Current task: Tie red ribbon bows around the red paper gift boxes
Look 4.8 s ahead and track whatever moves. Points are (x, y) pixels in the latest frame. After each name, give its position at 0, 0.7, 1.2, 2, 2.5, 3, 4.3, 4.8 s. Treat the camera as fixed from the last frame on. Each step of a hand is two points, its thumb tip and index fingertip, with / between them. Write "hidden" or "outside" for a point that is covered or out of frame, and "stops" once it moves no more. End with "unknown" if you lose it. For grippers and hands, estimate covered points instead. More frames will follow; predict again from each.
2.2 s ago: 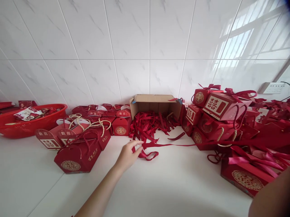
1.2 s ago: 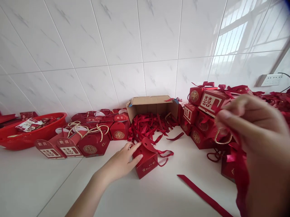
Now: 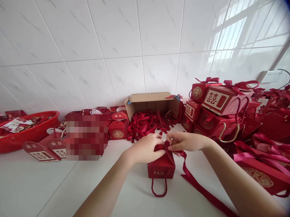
red paper gift box with red cord handle: (161, 162) (160, 162) (159, 162) (162, 166) (162, 164) (157, 164) (158, 169) (158, 169)
red satin ribbon: (187, 171) (180, 164) (180, 154) (180, 169) (155, 147) (164, 154) (158, 151) (159, 154)
left hand: (164, 151)/(167, 150) (159, 137)/(157, 143) (155, 148)/(149, 150) (150, 141)/(150, 144) (127, 117)/(128, 119) (148, 153)/(147, 150) (148, 153)/(145, 156) (143, 162)/(141, 165)
right hand: (167, 149)/(172, 147) (165, 139)/(166, 144) (215, 116)/(208, 130) (154, 144)/(159, 151) (164, 136)/(165, 139) (172, 158)/(172, 152) (165, 152)/(167, 155) (162, 152)/(177, 160)

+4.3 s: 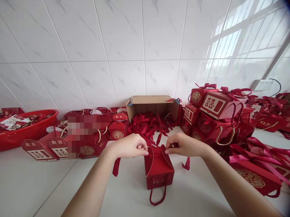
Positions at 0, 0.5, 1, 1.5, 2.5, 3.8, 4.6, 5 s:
red paper gift box with red cord handle: (159, 168) (160, 168) (161, 177) stops
red satin ribbon: (159, 151) (159, 154) (157, 152) (158, 154) (171, 145) (173, 147) (176, 128) (170, 136)
left hand: (149, 153)/(146, 156) (145, 162)/(143, 164) (133, 144)/(121, 152) (122, 131)/(119, 137) (145, 116)/(142, 113) (143, 108)/(144, 107) (175, 127)/(159, 118) (165, 127)/(161, 115)
right hand: (166, 152)/(167, 155) (163, 152)/(177, 160) (176, 140)/(193, 150) (189, 119)/(185, 133) (188, 119)/(182, 108) (189, 115)/(195, 91) (179, 126)/(170, 121) (175, 129)/(166, 130)

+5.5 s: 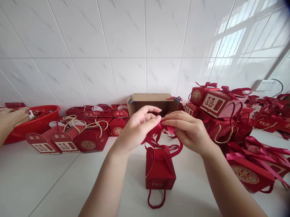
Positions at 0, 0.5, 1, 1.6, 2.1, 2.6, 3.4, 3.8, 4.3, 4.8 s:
red satin ribbon: (163, 133) (160, 151) (161, 161) (163, 164) (163, 163) (162, 162) (164, 163) (163, 164) (165, 163) (165, 163)
left hand: (161, 116)/(162, 112) (124, 142)/(126, 138) (138, 154)/(139, 149) (151, 161)/(145, 153) (156, 162)/(155, 164) (154, 159)/(146, 168) (156, 163)/(152, 164) (157, 165)/(153, 166) (158, 164)/(156, 163) (158, 165)/(157, 163)
right hand: (172, 126)/(161, 125) (204, 148)/(211, 157) (182, 148)/(183, 151) (173, 171)/(174, 168) (173, 170)/(176, 162) (173, 153)/(179, 175) (172, 150)/(169, 147) (166, 174)/(160, 150) (174, 158)/(174, 156) (176, 160)/(182, 170)

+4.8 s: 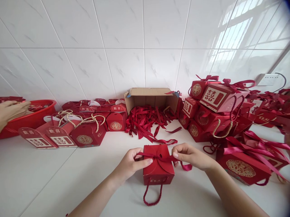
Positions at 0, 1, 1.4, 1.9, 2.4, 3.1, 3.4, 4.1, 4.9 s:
red satin ribbon: (162, 157) (169, 151) (166, 154) (165, 149) (158, 146) (160, 151) (161, 151) (164, 153) (160, 149)
left hand: (154, 159)/(154, 157) (154, 153)/(148, 141) (158, 148)/(156, 141) (160, 143)/(154, 138) (152, 147)/(144, 146) (150, 150)/(142, 157) (147, 151)/(139, 156) (182, 143)/(180, 146) (159, 152)/(157, 152)
right hand: (172, 154)/(178, 164) (174, 150)/(171, 156) (174, 159)/(174, 167) (168, 153)/(166, 146) (160, 147)/(162, 154) (162, 150)/(161, 158) (164, 152)/(164, 159) (161, 156)/(162, 161) (160, 154)/(159, 157)

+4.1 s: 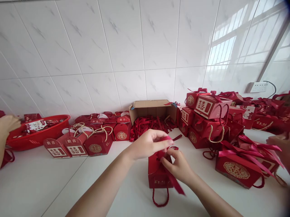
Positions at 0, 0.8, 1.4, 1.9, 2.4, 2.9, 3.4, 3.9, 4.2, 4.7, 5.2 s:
red satin ribbon: (164, 154) (161, 153) (161, 153) (161, 156) (161, 159) (161, 160) (160, 158) (162, 154) (162, 155) (160, 157) (156, 160)
left hand: (174, 142)/(174, 146) (160, 154)/(159, 155) (161, 158)/(161, 154) (159, 157)/(159, 156) (157, 160)/(159, 160) (155, 161)/(158, 162) (155, 157)/(158, 159) (160, 159)/(160, 155) (157, 157)/(161, 156) (153, 161)/(158, 159) (151, 159)/(158, 159)
right hand: (162, 158)/(162, 163) (160, 156)/(160, 160) (164, 154)/(168, 153) (163, 159)/(160, 153) (165, 159)/(161, 161) (164, 161)/(162, 161) (162, 159)/(160, 162) (161, 152)/(160, 162) (168, 148)/(162, 153) (169, 161)/(163, 154) (166, 157)/(155, 156)

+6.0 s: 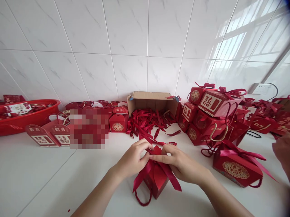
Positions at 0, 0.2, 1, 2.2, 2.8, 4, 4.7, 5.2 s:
red satin ribbon: (153, 160) (153, 158) (153, 161) (151, 163) (152, 164) (158, 159) (159, 159) (161, 161)
left hand: (146, 152)/(153, 153) (146, 154)/(150, 154) (153, 157)/(152, 158) (153, 152)/(149, 161) (160, 160)/(145, 160) (159, 159)/(141, 158) (160, 161)/(157, 159) (161, 163)/(152, 166)
right hand: (164, 160)/(149, 159) (166, 157)/(153, 153) (166, 161)/(152, 161) (164, 165)/(150, 171) (164, 165)/(153, 171) (174, 150)/(171, 151) (178, 151)/(174, 150) (180, 176)/(172, 175)

